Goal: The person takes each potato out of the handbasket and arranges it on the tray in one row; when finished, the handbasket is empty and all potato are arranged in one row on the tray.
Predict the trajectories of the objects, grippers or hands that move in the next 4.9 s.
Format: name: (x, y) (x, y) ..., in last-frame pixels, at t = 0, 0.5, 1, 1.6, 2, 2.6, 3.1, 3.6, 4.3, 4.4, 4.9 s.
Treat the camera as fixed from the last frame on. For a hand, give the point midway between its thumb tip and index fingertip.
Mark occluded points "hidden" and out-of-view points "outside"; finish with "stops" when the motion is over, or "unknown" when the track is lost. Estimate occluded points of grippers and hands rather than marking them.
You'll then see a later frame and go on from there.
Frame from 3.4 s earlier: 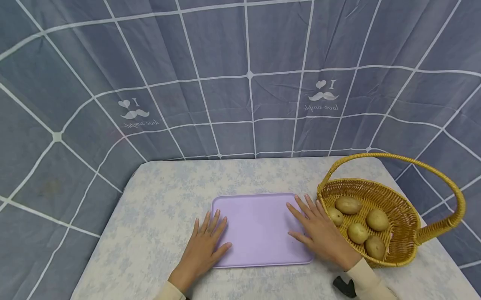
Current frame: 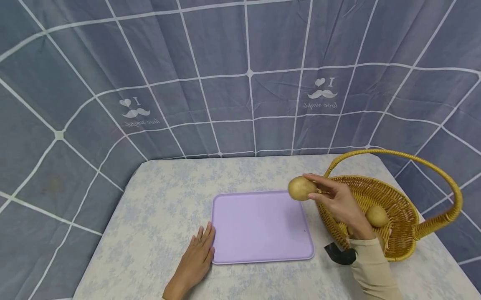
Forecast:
yellow potato: (301, 188) (239, 210) (225, 222) (225, 229) stops
right hand: (304, 186) (238, 207) (222, 220) (220, 226) (219, 227) (235, 209) (322, 183) (371, 197) (372, 210) (372, 210) (370, 204)

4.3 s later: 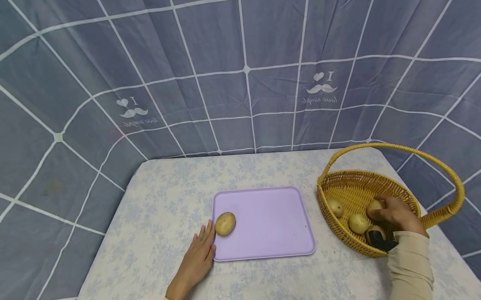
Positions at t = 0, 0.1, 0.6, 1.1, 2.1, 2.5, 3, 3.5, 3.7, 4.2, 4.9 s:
yellow potato: (377, 209) (377, 210) (373, 203) (370, 180) (252, 210) (247, 219) (245, 221) stops
right hand: (373, 205) (373, 205) (370, 198) (368, 177) (249, 206) (242, 216) (238, 218) (237, 218) (238, 216) (295, 188) (342, 180)

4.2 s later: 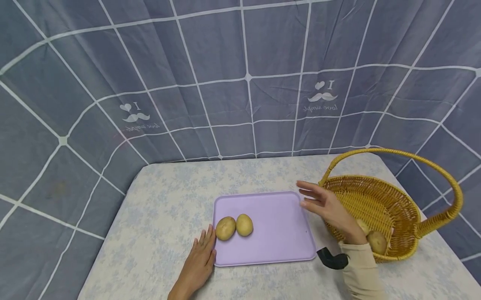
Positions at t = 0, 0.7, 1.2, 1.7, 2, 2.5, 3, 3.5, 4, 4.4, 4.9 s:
yellow potato with a dark spot: (337, 214) (337, 214) (337, 214) (335, 213) (335, 213) (335, 213) (337, 205) (337, 192) (309, 186) (278, 202) (265, 219)
right hand: (297, 193) (342, 185) (337, 195) (332, 203) (332, 206) (331, 210) (334, 203) (335, 187) (307, 184) (276, 199) (261, 218)

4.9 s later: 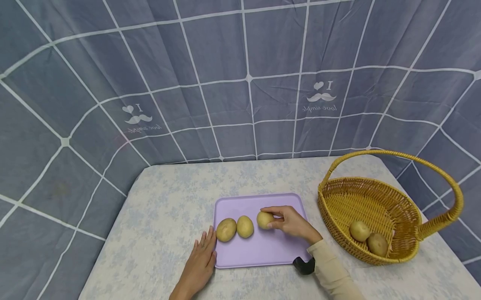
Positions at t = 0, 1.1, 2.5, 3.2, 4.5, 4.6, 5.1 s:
yellow potato: (360, 231) (360, 231) (360, 231) (359, 231) (359, 222) (359, 219) (335, 207)
right hand: (262, 219) (256, 226) (349, 203) (349, 225) (351, 218) (351, 215) (329, 204)

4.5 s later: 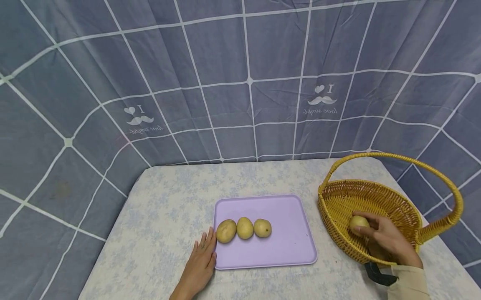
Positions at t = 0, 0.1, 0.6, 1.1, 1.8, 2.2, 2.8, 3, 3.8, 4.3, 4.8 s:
yellow potato: (359, 225) (359, 222) (335, 210) (292, 218) (280, 229) (280, 228) (279, 224) stops
right hand: (351, 220) (351, 218) (329, 206) (285, 215) (271, 225) (269, 225) (307, 211) (340, 210) (368, 231) (364, 236) (357, 241)

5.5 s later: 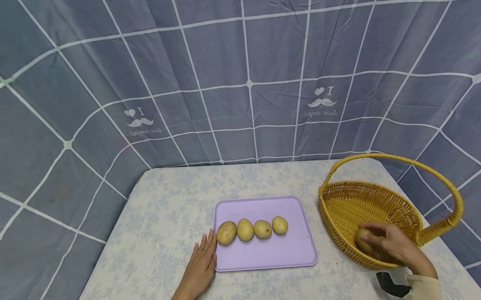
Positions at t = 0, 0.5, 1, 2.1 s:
brownish potato: (366, 241) (353, 220) (304, 216) hidden
right hand: (357, 232) (348, 213) (299, 211) unknown

